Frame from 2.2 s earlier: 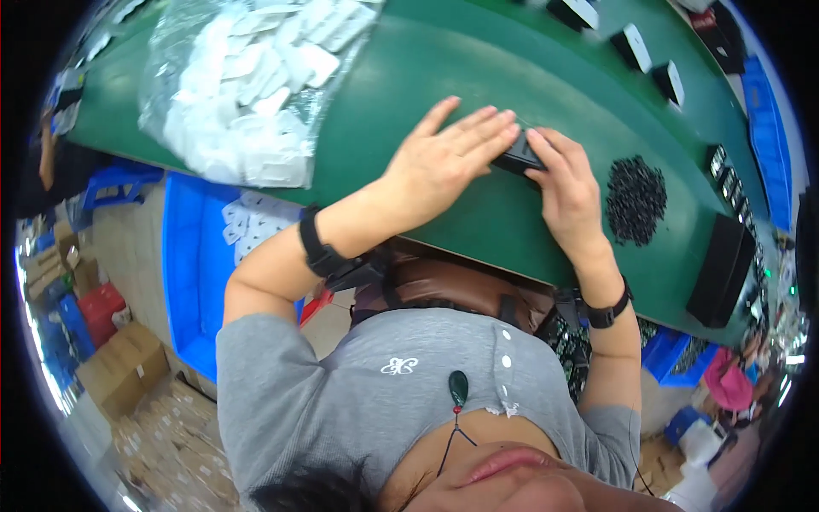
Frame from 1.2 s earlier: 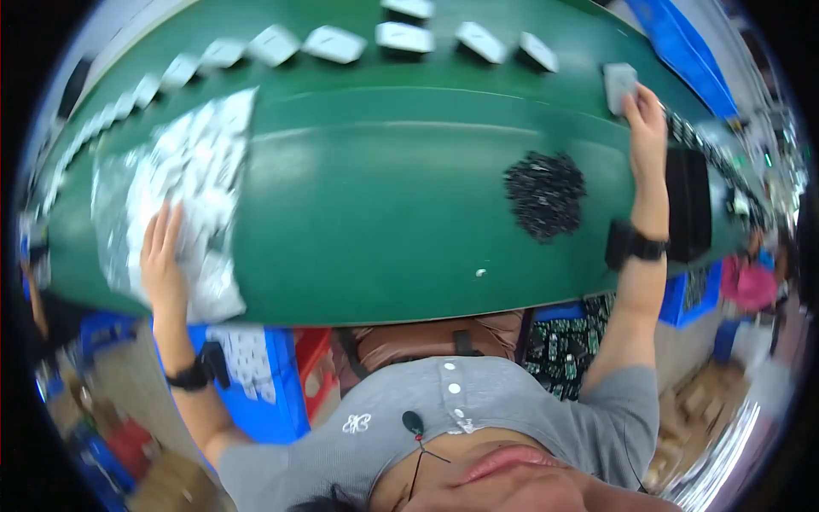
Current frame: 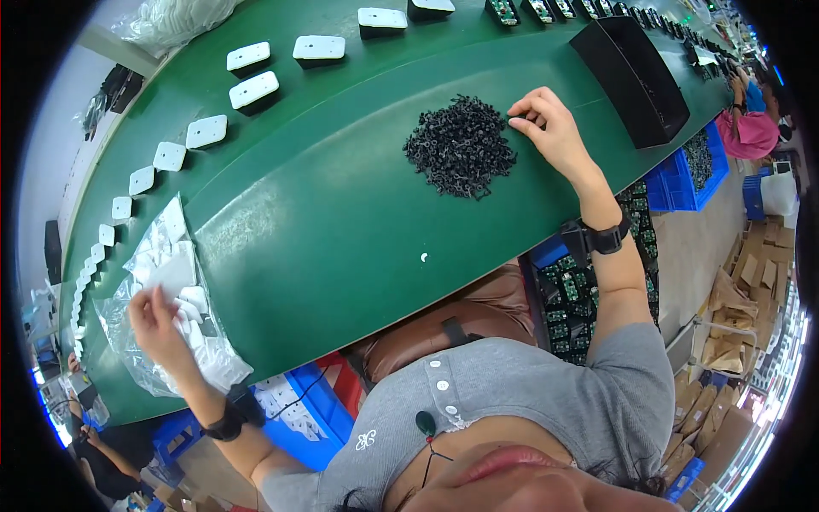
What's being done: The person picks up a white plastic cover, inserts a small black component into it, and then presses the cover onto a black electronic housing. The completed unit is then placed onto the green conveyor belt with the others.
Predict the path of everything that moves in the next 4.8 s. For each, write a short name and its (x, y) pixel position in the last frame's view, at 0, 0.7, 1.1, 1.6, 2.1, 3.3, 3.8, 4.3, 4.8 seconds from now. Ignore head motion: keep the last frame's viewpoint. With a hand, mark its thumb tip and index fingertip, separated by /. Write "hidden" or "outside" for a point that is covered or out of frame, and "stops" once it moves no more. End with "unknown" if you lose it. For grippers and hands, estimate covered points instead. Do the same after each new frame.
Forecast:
white plastic cover: (171, 273) (352, 204) (315, 206) (312, 190) (312, 187) (320, 193) (316, 227) (332, 225) hidden
black electronic housing: (503, 12) (503, 12) (503, 12) (503, 12) (503, 12) (503, 12) (489, 7) (542, 109) (316, 244)
small black component: (508, 118) (462, 126) (339, 198) (333, 182) (327, 190) (307, 193) (307, 221) (333, 223) hidden
left hand: (154, 290)/(152, 288) (339, 205)/(340, 188) (326, 208)/(324, 192) (326, 200)/(310, 178) (328, 198)/(322, 196) (283, 194)/(287, 184) (304, 205)/(289, 198) (323, 246)/(317, 210) (300, 263)/(305, 226)
right hand: (514, 118)/(515, 111) (467, 130)/(469, 126) (345, 197)/(346, 188) (337, 181)/(345, 174) (332, 183)/(345, 179) (353, 152)/(359, 116) (477, 17)/outside (545, 116)/(548, 91) (344, 235)/(314, 220)

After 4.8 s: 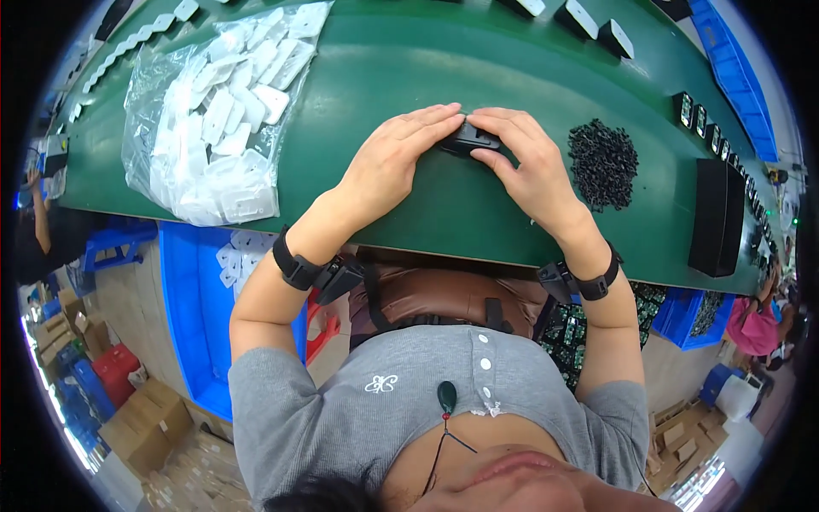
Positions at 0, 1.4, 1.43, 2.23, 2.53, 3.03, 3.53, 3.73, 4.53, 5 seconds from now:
white plastic cover: hidden (661, 63) (674, 70) hidden hidden hidden (633, 43) stops
black electronic housing: (467, 138) (662, 45) (660, 45) (623, 47) stops
white plastic cover: hidden hidden hidden (285, 80) (421, 89) (518, 141) (524, 116) (511, 97) (510, 95) (530, 115)
small black component: hidden hidden hidden hidden hidden (630, 196) (522, 130) (510, 98) (506, 103) (518, 111)
left hand: (420, 144)/(459, 117) (207, 135)/(190, 124) (206, 139)/(190, 127) (273, 95)/(267, 54) (395, 84)/(410, 57) (501, 130)/(516, 119) (506, 131)/(526, 115) (496, 108)/(502, 82) (498, 107)/(494, 105) (500, 112)/(506, 101)
right hand: (484, 152)/(477, 119) (667, 65)/(669, 55) (675, 66)/(678, 59) (669, 95)/(666, 89) (634, 203)/(635, 198) (628, 198)/(630, 199) (527, 134)/(532, 136) (522, 108)/(527, 111) (522, 109)/(546, 103) (524, 117)/(541, 110)

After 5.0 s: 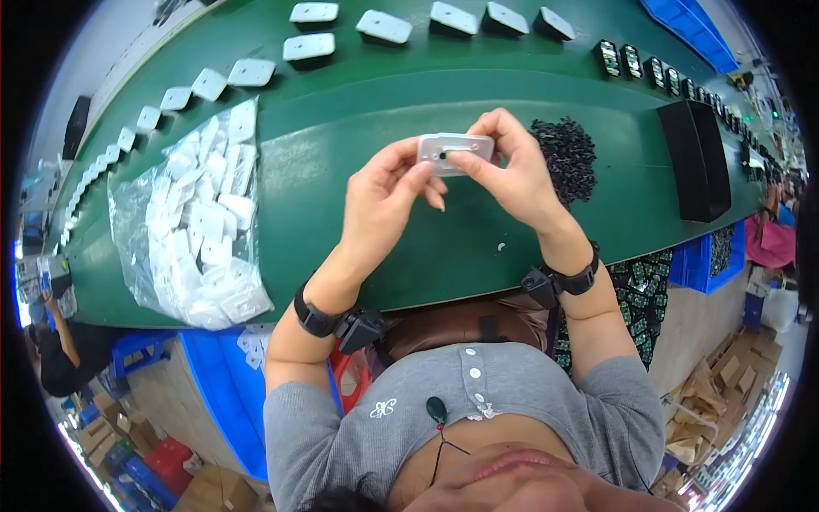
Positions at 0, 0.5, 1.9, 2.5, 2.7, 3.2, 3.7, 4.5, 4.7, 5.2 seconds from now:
white plastic cover: (456, 154) (377, 180) hidden hidden hidden (471, 101) (575, 29) hidden hidden hidden
black electronic housing: (608, 58) (602, 49) (400, 206) (411, 200) (412, 184) (480, 72) (565, 36) (556, 33) (553, 32) (546, 29)
white plastic cover: hidden hidden hidden hidden hidden hidden (207, 238) (207, 242) (212, 226) (271, 218)
small black component: (443, 155) (378, 171) hidden hidden hidden hidden hidden hidden hidden hidden
left hand: (425, 163)/(430, 149) (373, 148)/(368, 144) (363, 225)/(387, 186) (397, 223)/(392, 181) (398, 203)/(387, 165) (250, 194)/(239, 180) (195, 243)/(186, 233) (197, 237)/(192, 235) (201, 228)/(196, 222) (252, 224)/(253, 214)
right hand: (450, 159)/(465, 143) (572, 49)/(597, 39) (427, 210)/(399, 190) (438, 195)/(405, 179) (424, 179)/(405, 151) (506, 89)/(501, 59) (576, 24)/(571, 21) (603, 150)/(603, 142) (585, 199)/(591, 189) (592, 182)/(594, 180)

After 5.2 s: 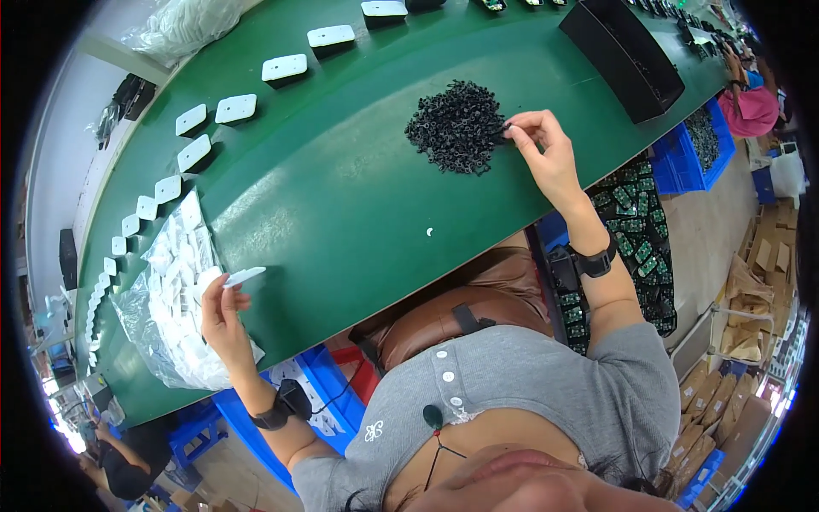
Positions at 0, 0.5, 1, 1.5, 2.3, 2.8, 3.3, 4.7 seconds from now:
white plastic cover: (241, 276) (345, 178) (339, 177) (338, 159) (356, 171) (314, 212) (303, 210) hidden
black electronic housing: (493, 4) (493, 4) (493, 4) (493, 4) (493, 4) (493, 4) (541, 73) (341, 217)
small black component: (505, 127) (392, 121) (346, 172) (340, 169) (351, 177) (308, 208) (301, 206) hidden
left hand: (226, 287)/(226, 278) (330, 184)/(327, 176) (340, 183)/(341, 169) (341, 180)/(338, 168) (342, 184)/(348, 175) (287, 188)/(292, 190) (323, 218)/(285, 193) (321, 257)/(316, 219)
right hand: (512, 129)/(514, 126) (400, 118)/(386, 115) (350, 168)/(345, 156) (352, 169)/(357, 163) (357, 176)/(367, 160) outside (534, 75)/(544, 51) (365, 218)/(329, 211)

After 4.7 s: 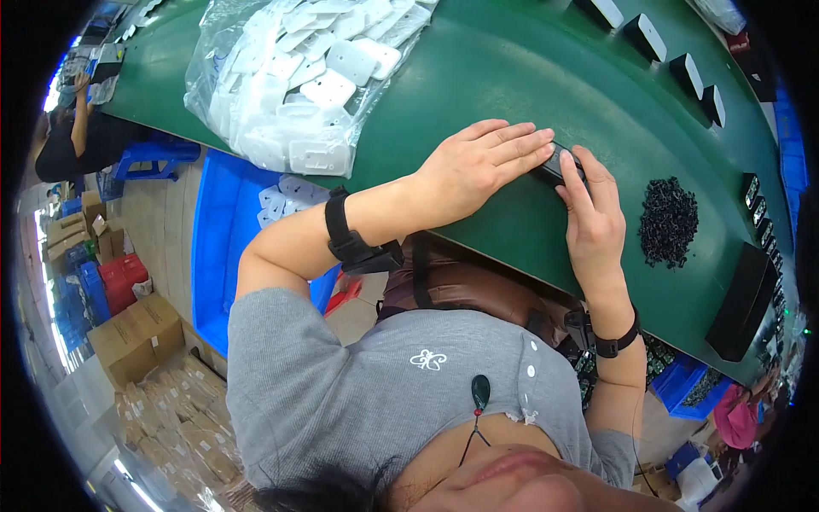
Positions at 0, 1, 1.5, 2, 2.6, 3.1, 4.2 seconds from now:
white plastic cover: hidden (756, 182) (724, 126) stops
black electronic housing: (558, 164) (760, 166) (714, 122) stops
white plastic cover: hidden hidden (314, 56) (326, 58) (584, 128) (592, 156) (614, 135)
white plastic cover: hidden hidden (347, 73) (369, 68) (497, 88) stops
small black component: hidden hidden hidden hidden (685, 195) (617, 145) (600, 139)
left hand: (507, 165)/(550, 142) (315, 63)/(313, 52) (339, 52)/(312, 59) (317, 60)/(317, 27) (574, 113)/(588, 92) (596, 138)/(620, 130) (599, 141)/(600, 138)
right hand: (568, 186)/(565, 153) (759, 181)/(766, 170) (727, 123)/(724, 120) (693, 205)/(697, 200) (692, 197)/(689, 197) (630, 148)/(631, 126) (608, 149)/(613, 156)

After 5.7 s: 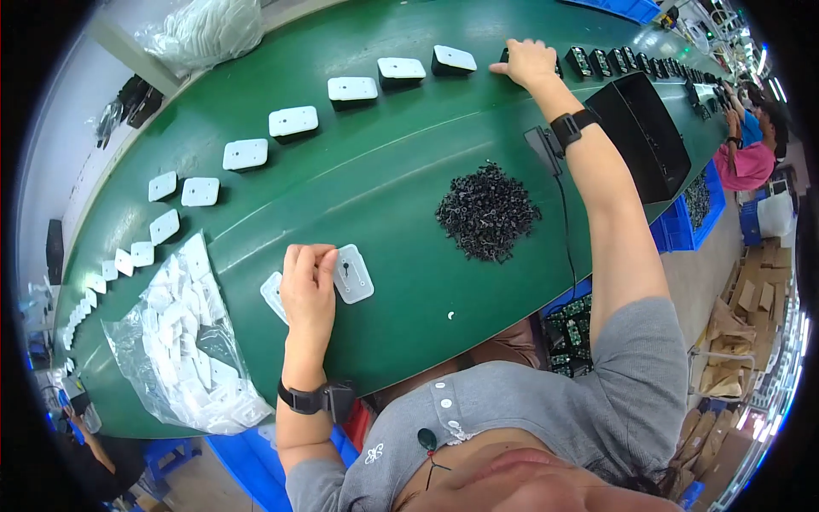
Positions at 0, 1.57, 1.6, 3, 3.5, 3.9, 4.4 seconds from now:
white plastic cover: (352, 273) hidden hidden (487, 59) (473, 60) stops
black electronic housing: (514, 56) (360, 275) (360, 274) (473, 64) (463, 69) stops
white plastic cover: (275, 294) (275, 294) (275, 294) (283, 306) (286, 307) (364, 266) (362, 272)
small black component: hidden hidden hidden hidden hidden (480, 156) (448, 163)
left hand: (334, 254)/(327, 252) (347, 302)/(347, 261) (347, 302)/(347, 260) (289, 308)/(258, 287) (272, 302)/(261, 301) (349, 264)/(344, 256) (351, 261)/(352, 249)
right hand: (490, 65)/(510, 43) (391, 258)/(358, 262) (392, 259)/(358, 261) (483, 62)/(470, 45) (500, 121)/(501, 112) (484, 153)/(487, 149) (452, 167)/(447, 158)

